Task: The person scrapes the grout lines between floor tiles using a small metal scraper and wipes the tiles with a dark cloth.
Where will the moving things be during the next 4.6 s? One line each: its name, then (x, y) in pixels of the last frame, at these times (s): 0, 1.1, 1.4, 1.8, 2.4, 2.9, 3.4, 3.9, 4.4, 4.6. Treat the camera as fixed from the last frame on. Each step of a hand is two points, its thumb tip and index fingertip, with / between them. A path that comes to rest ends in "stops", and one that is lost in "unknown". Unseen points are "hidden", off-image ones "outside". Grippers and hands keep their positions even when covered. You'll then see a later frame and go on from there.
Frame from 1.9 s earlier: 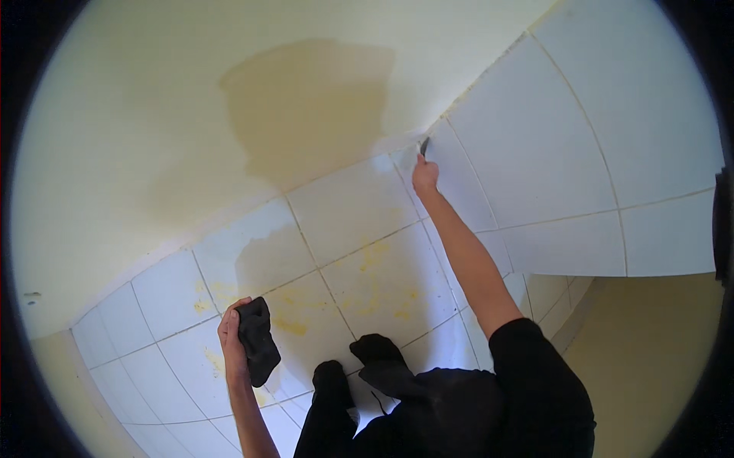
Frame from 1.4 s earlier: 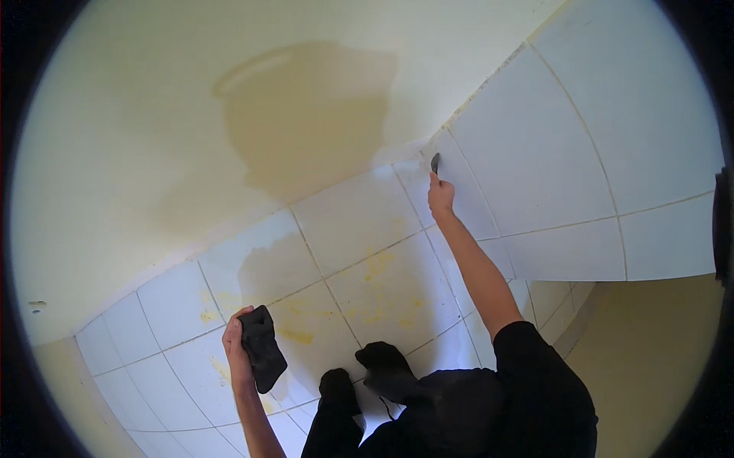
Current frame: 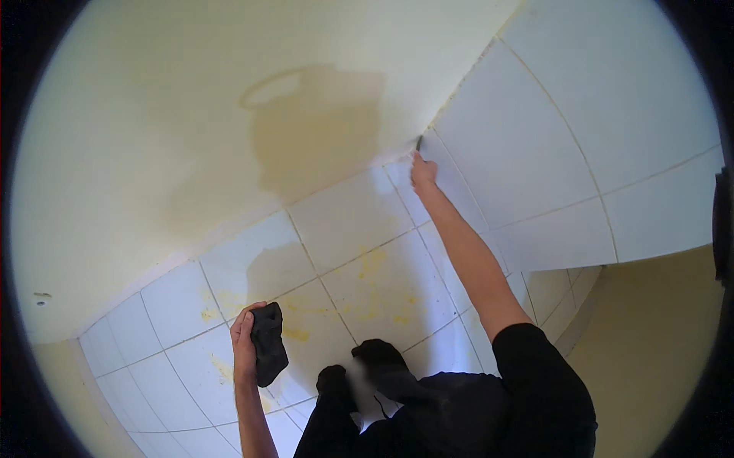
small metal scraper: (419, 145) (425, 126) (430, 123) (424, 123) (429, 136) (425, 137) (425, 131) (445, 101) (431, 119) (432, 119)
dark cloth: (268, 342) (272, 343) (272, 343) (271, 342) (276, 343) (284, 337) (278, 340) (272, 343) (272, 341) (277, 338)
left hand: (249, 310)/(266, 306) (255, 311)/(270, 304) (251, 311)/(267, 305) (253, 308)/(268, 302) (261, 309)/(276, 303) (265, 304)/(280, 299) (260, 306)/(277, 301) (256, 310)/(271, 304) (255, 306)/(270, 300) (258, 303)/(274, 298)
right hand: (416, 151)/(415, 166) (421, 138)/(418, 148) (426, 135)/(422, 145) (420, 131)/(417, 139) (425, 146)/(421, 156) (418, 147)/(421, 150) (418, 144)/(422, 148) (436, 120)/(440, 126) (422, 136)/(427, 139) (425, 134)/(430, 139)

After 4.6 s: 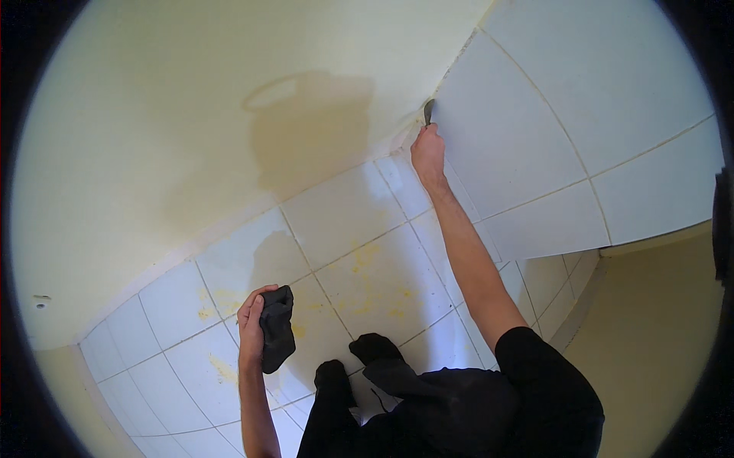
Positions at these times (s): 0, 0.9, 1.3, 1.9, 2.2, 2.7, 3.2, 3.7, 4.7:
small metal scraper: (428, 113) (419, 127) (426, 126) (421, 112) (417, 117) (409, 135) (399, 168) (392, 187) (394, 160)
dark cloth: (278, 329) (275, 331) (274, 333) (274, 333) (275, 332) (272, 333) (270, 337) (272, 335) (263, 333)
left hand: (259, 294)/(275, 289) (257, 296)/(272, 290) (256, 300)/(272, 295) (256, 298)/(272, 294) (257, 297)/(273, 292) (254, 299)/(270, 293) (250, 302)/(266, 296) (255, 301)/(270, 295) (244, 301)/(259, 296)
right hand: (422, 128)/(426, 132) (416, 143)/(422, 144) (417, 140)/(419, 144) (414, 128)/(417, 133) (412, 131)/(415, 135) (406, 153)/(410, 149) (396, 183)/(403, 182) (400, 203)/(401, 190) (402, 179)/(397, 158)

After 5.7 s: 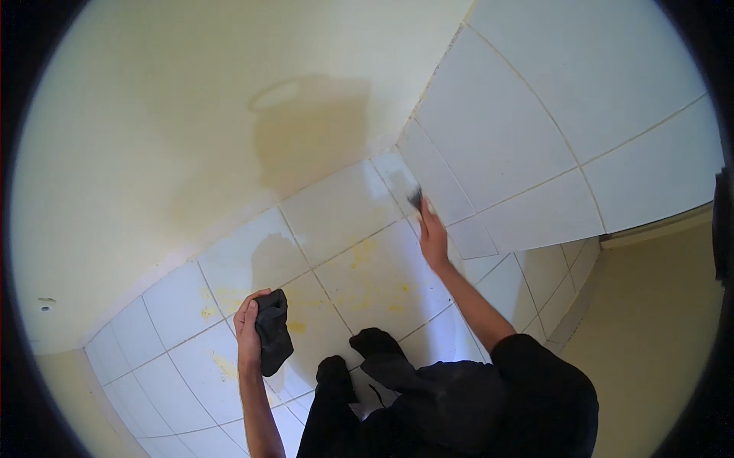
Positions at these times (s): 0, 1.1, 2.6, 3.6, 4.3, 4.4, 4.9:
small metal scraper: (417, 199) (399, 173) (399, 146) (402, 142) (402, 155) (397, 160) (409, 177)
right hand: (425, 223)/(430, 202) (411, 191)/(410, 180) (408, 154)/(410, 153) (405, 152)/(411, 153) (413, 167)/(414, 168) (413, 168)/(413, 168) (421, 184)/(425, 184)

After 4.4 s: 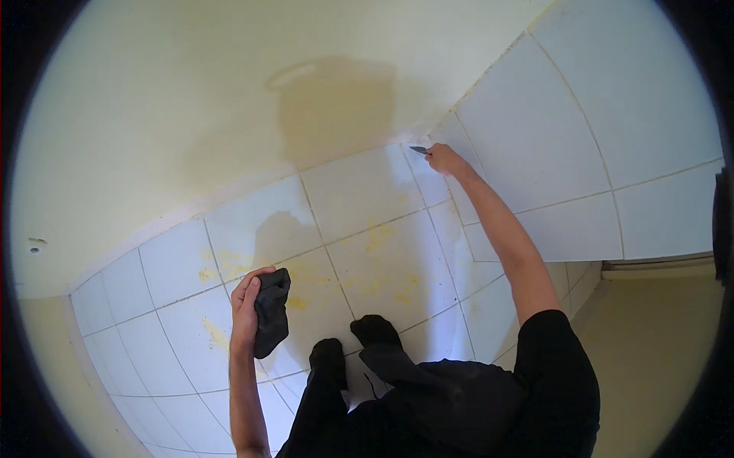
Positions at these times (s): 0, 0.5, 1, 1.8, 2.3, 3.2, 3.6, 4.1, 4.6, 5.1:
small metal scraper: (422, 150) (433, 169) (425, 146) (429, 149) (431, 155) (444, 202) (437, 186) (447, 202) (445, 199) (444, 208)
right hand: (438, 161)/(437, 161) (444, 179)/(447, 179) (433, 168)/(432, 149) (429, 170)/(434, 155) (431, 179)/(438, 163) (437, 211)/(441, 204) (437, 213)/(444, 197) (448, 229)/(455, 209) (449, 230)/(453, 206) (458, 232)/(458, 213)

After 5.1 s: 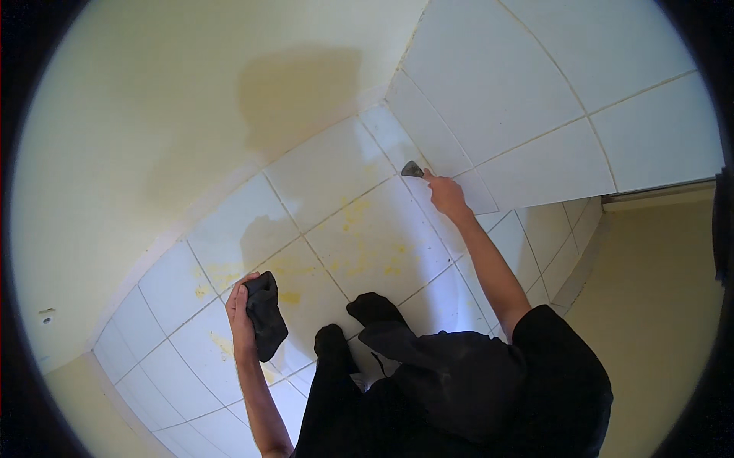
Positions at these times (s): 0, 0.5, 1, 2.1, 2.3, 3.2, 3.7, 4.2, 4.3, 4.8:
small metal scraper: (415, 171) (418, 171) (435, 185) (452, 219) (427, 186) (434, 191) (442, 212) (424, 200) (423, 188) (426, 193)
dark cloth: (266, 315) (269, 314) (265, 313) (267, 313) (268, 313) (268, 312) (269, 311) (267, 313) (268, 313) (279, 305)
left hand: (242, 284)/(258, 276) (246, 282)/(262, 273) (240, 282)/(256, 273) (241, 284)/(257, 275) (245, 281)/(261, 273) (246, 279)/(261, 270) (245, 280)/(261, 272) (244, 281)/(260, 273) (246, 281)/(262, 273) (258, 272)/(275, 267)
right hand: (435, 193)/(431, 172) (439, 193)/(435, 180) (440, 198)/(436, 183) (453, 221)/(453, 205) (437, 199)/(441, 195) (453, 216)/(451, 213) (454, 221)/(449, 214) (436, 222)/(432, 198) (433, 211)/(430, 189) (434, 212)/(430, 192)

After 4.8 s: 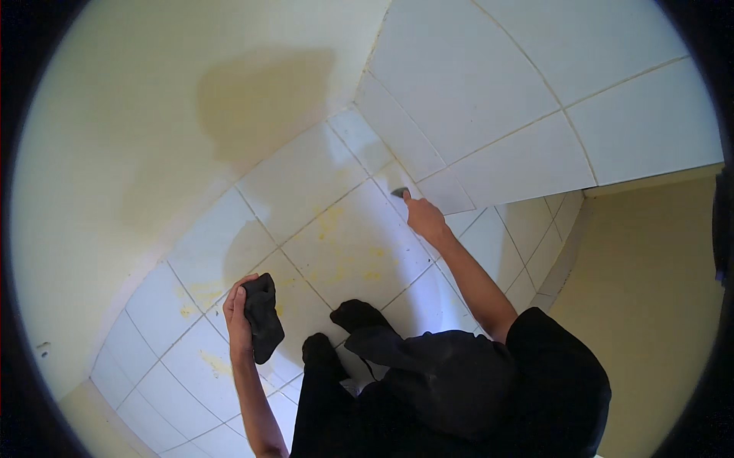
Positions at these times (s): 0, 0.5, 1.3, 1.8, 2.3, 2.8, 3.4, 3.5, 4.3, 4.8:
small metal scraper: (403, 194) (398, 190) (399, 187) (402, 179) (396, 191) (399, 192) (402, 192) (404, 185) (413, 189) (396, 185)
right hand: (412, 212)/(407, 191) (404, 208)/(405, 191) (407, 205)/(403, 186) (410, 202)/(406, 182) (405, 209)/(400, 187) (405, 208)/(409, 196) (403, 199)/(411, 212) (405, 195)/(412, 207) (402, 194)/(414, 202) (396, 199)/(396, 198)

